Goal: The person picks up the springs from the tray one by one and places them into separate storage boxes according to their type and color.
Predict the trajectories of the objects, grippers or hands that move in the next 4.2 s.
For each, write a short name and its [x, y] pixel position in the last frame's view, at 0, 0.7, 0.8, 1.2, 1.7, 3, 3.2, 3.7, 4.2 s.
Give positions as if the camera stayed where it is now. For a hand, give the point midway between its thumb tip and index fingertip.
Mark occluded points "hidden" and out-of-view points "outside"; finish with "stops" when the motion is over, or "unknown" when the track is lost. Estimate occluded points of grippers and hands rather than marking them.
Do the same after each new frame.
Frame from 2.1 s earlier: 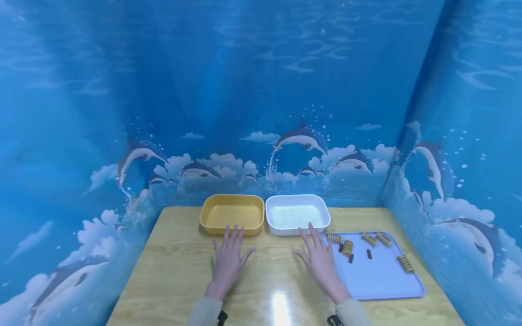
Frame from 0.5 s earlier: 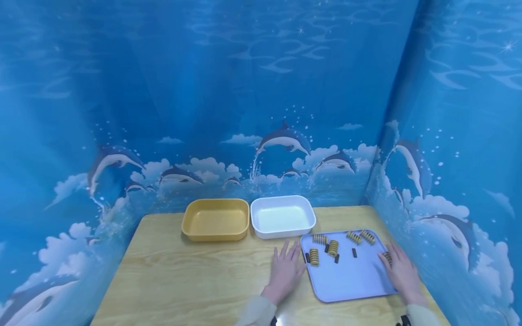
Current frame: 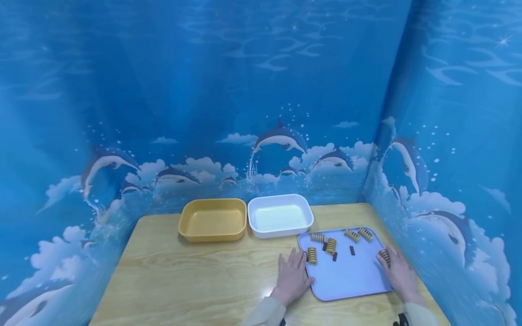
lavender plastic tray: [349, 264] [349, 264] [348, 265] [343, 266] [337, 268] [318, 271] [316, 270] [317, 270] [311, 272]
large yellow spring: [385, 257] [385, 258] [385, 258] [381, 261] [374, 262] [356, 265] [353, 266] [354, 265] [348, 268]
large yellow spring: [365, 234] [366, 234] [365, 235] [361, 236] [354, 237] [338, 239] [336, 241] stops
right hand: [383, 251] [384, 253] [383, 254] [379, 256] [373, 258] [356, 262] [357, 260] [357, 260] [352, 262]

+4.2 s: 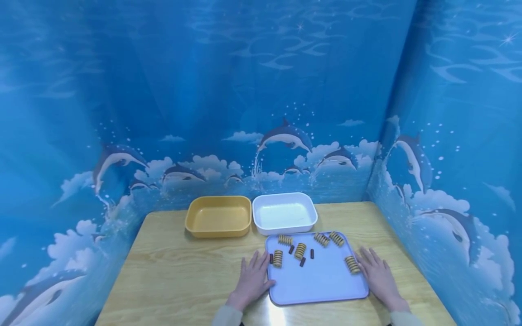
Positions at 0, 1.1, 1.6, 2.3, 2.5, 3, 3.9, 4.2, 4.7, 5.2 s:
lavender plastic tray: [316, 268] [302, 269] [295, 270] [285, 271] [281, 271] [272, 272] [263, 272] stops
large yellow spring: [352, 264] [339, 267] [332, 268] [322, 269] [319, 268] [310, 270] [302, 269] stops
large yellow spring: [336, 238] [324, 241] [320, 241] [310, 242] [307, 241] [299, 243] [290, 243] stops
left hand: [272, 269] [258, 269] [253, 269] [241, 270] unknown
right hand: [356, 260] [343, 262] [337, 262] [327, 263] [324, 263] [315, 264] [307, 263] stops

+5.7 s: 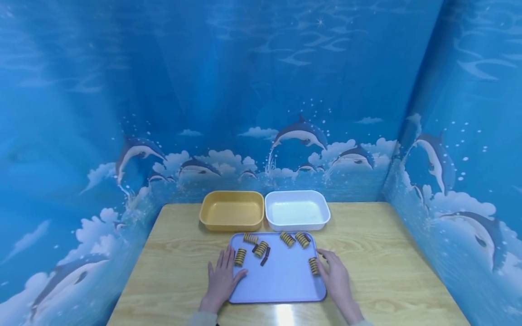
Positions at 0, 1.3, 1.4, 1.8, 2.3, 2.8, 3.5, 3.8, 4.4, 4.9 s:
large yellow spring: [314, 266] [306, 265] [306, 265] [306, 265] [307, 256] [312, 247] [314, 236] [313, 224] [312, 205] [307, 208]
right hand: [316, 256] [302, 265] [302, 264] [300, 263] [302, 254] [306, 245] [309, 233] [308, 221] [309, 203] [306, 209]

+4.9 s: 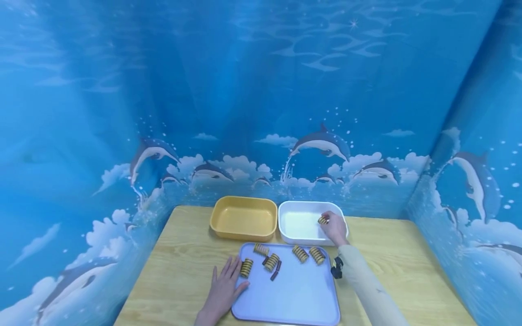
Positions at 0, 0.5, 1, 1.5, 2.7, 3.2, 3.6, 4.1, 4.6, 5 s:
large yellow spring: [323, 220] [320, 223] [339, 241] stops
large yellow spring: [317, 254] [317, 254] [317, 254] [317, 254] [314, 256] [317, 257] [318, 255] [321, 247] [323, 229] [320, 221]
right hand: [322, 221] [320, 219] [326, 222] [323, 239] [310, 256] [313, 257] [315, 255] [316, 246] [319, 229] [316, 222]

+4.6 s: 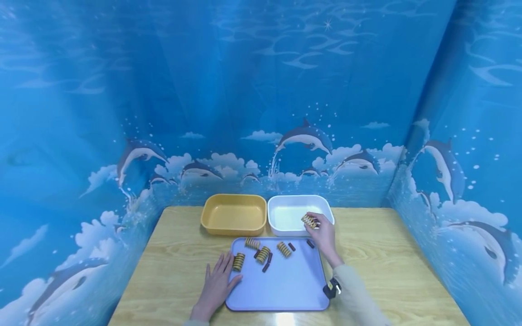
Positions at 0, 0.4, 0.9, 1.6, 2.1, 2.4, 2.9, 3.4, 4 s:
right hand: [306, 220] [304, 214] [302, 218] [306, 209] [317, 224] [312, 235] [304, 244] [302, 247] [297, 243]

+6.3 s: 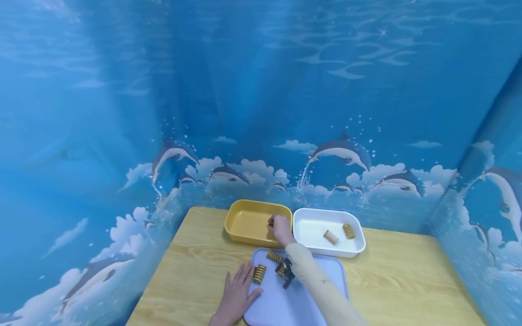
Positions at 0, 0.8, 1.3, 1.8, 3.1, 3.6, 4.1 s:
small brown spring: [270, 224] [282, 229] stops
small brown spring: [316, 264] [316, 264] [316, 264] [316, 264] [319, 261] [320, 258] [316, 245]
right hand: [269, 225] [275, 219] [300, 233] [313, 252] [318, 262] [318, 260] [314, 246]

